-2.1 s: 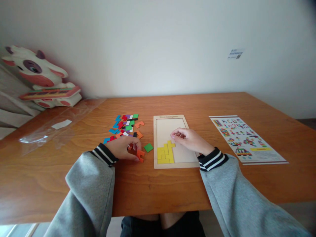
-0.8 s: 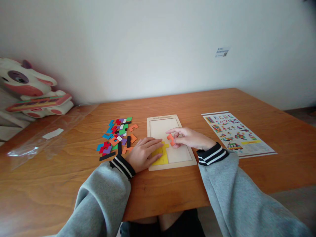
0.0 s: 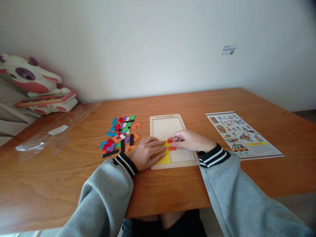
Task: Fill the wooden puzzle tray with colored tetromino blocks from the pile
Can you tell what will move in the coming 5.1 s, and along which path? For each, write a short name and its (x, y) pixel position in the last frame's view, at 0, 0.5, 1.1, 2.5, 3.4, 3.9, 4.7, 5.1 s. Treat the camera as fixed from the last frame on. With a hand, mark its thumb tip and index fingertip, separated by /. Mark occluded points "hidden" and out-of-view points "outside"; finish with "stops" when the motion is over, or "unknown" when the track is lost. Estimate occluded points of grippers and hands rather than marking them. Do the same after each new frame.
orange U-shaped block: (136, 137) (136, 137) (136, 137) (137, 134) (161, 137) (170, 125) (176, 122) (175, 142)
left hand: (163, 155)/(168, 149) (153, 141)/(155, 135) (139, 138)/(136, 131) (144, 134)/(141, 134) (161, 144)/(159, 143) (162, 149)/(163, 147) stops
right hand: (170, 146)/(168, 142) (168, 140)/(167, 141) (169, 137)/(168, 135) (169, 137)/(168, 136) (163, 139)/(165, 140) (170, 128)/(171, 134) (176, 124)/(174, 128) (174, 145)/(174, 139)

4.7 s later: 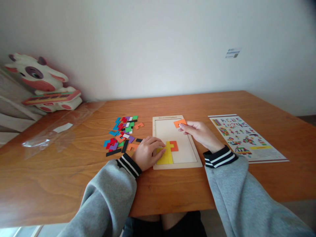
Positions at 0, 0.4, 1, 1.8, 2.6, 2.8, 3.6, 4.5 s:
orange U-shaped block: (180, 123) (178, 143) (176, 158) (178, 157) (173, 156) stops
orange U-shaped block: (139, 125) (139, 125) (139, 125) (139, 125) (139, 125) (139, 125) (138, 132) (165, 133)
left hand: (164, 149)/(165, 148) (164, 150)/(165, 149) (165, 150)/(166, 150) (173, 166)/(177, 153) (148, 141)/(148, 132) (143, 135)/(142, 125) (140, 133)/(136, 126) (165, 136)/(162, 130)
right hand: (180, 125)/(177, 128) (178, 145)/(177, 140) (178, 158)/(181, 152) (173, 155)/(180, 148) (177, 132)/(179, 133) (176, 132)/(177, 132) (179, 130)/(178, 129) (172, 129)/(171, 129)

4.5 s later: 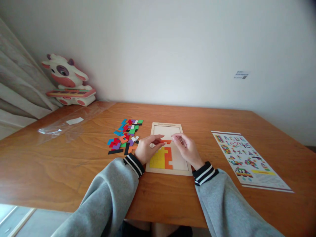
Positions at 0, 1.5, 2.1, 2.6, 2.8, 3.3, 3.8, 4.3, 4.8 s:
orange U-shaped block: (166, 142) (175, 160) (174, 160) (177, 160) (177, 155) (175, 151) (178, 148) (170, 148) (169, 144)
left hand: (165, 144)/(164, 137) (168, 158)/(171, 157) (168, 158)/(171, 157) (169, 158)/(171, 158) (169, 158)/(171, 158) (167, 155)/(170, 152) (165, 152)/(168, 150) (168, 153)/(169, 149) (166, 148)/(167, 143)
right hand: (174, 138)/(172, 138) (172, 161)/(176, 156) (172, 160)/(174, 156) (174, 159)/(175, 156) (174, 153)/(176, 151) (173, 154)/(174, 146) (174, 153)/(177, 147) (169, 150)/(172, 148) (172, 144)/(175, 140)

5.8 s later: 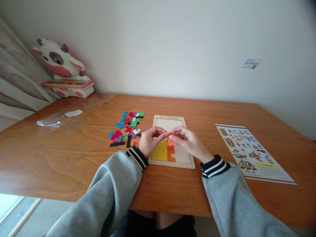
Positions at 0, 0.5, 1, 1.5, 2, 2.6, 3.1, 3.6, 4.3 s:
orange U-shaped block: (171, 139) (171, 135) (172, 137) (172, 137) (167, 146) stops
orange U-shaped block: (135, 142) (135, 142) (135, 142) (135, 142) (136, 141) (137, 141) (139, 140) (141, 128) (162, 141)
wooden puzzle tray: (170, 139) (170, 139) (170, 139) (170, 139) (170, 139) (170, 139) (170, 139) (169, 147) (168, 150)
left hand: (169, 134)/(165, 134) (173, 153)/(170, 143) (171, 153)/(171, 146) (171, 153)/(171, 147) (161, 140)/(161, 136) (142, 144)/(144, 136) (145, 141)/(144, 138) (147, 124)/(147, 130) (165, 139)/(162, 140)
right hand: (171, 138)/(170, 134) (168, 131)/(171, 130) (169, 134)/(168, 133) (169, 136)/(167, 134) (173, 131)/(171, 130) (180, 126)/(178, 126) (179, 130)/(176, 127) (183, 136)/(176, 134) (167, 144)/(166, 143)

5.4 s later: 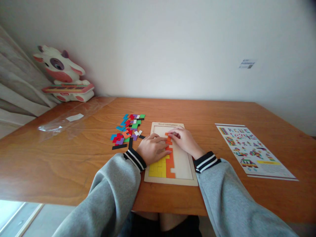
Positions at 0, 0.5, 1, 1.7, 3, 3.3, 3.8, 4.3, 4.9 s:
orange U-shaped block: (127, 135) (127, 135) (127, 135) (127, 135) (138, 130) (157, 136) (166, 141) (170, 128) (167, 130)
left hand: (170, 152)/(169, 147) (170, 152)/(169, 147) (170, 152)/(169, 148) (170, 152)/(169, 148) (141, 129)/(141, 127) (160, 133)/(159, 132) (166, 141)/(164, 137) (169, 148)/(172, 143) (169, 147)/(171, 144)
right hand: (169, 135)/(168, 134) (168, 136)/(166, 135) (170, 137)/(167, 135) (169, 137)/(167, 135) (176, 128)/(174, 130) (172, 132)/(170, 130) (167, 138)/(164, 136) (170, 124)/(169, 124) (170, 128)/(165, 127)

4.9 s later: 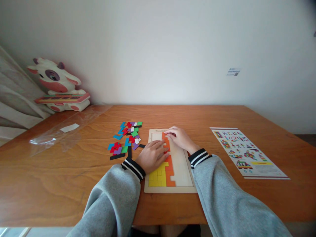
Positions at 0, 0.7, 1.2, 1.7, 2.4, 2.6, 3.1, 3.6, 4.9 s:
left hand: (168, 154)/(169, 150) (167, 155)/(169, 150) (167, 153)/(168, 146) (154, 144)/(161, 141) (151, 160)/(163, 150) (151, 163)/(164, 151) (154, 148)/(158, 142) (153, 145)/(156, 141) (130, 141)/(131, 136)
right hand: (168, 134)/(163, 133) (167, 140)/(162, 139) (172, 139)/(164, 136) (171, 141)/(165, 136) (175, 141)/(169, 134) (175, 142)/(169, 135) (176, 141)/(170, 135) (175, 150)/(171, 137) (177, 145)/(174, 135)

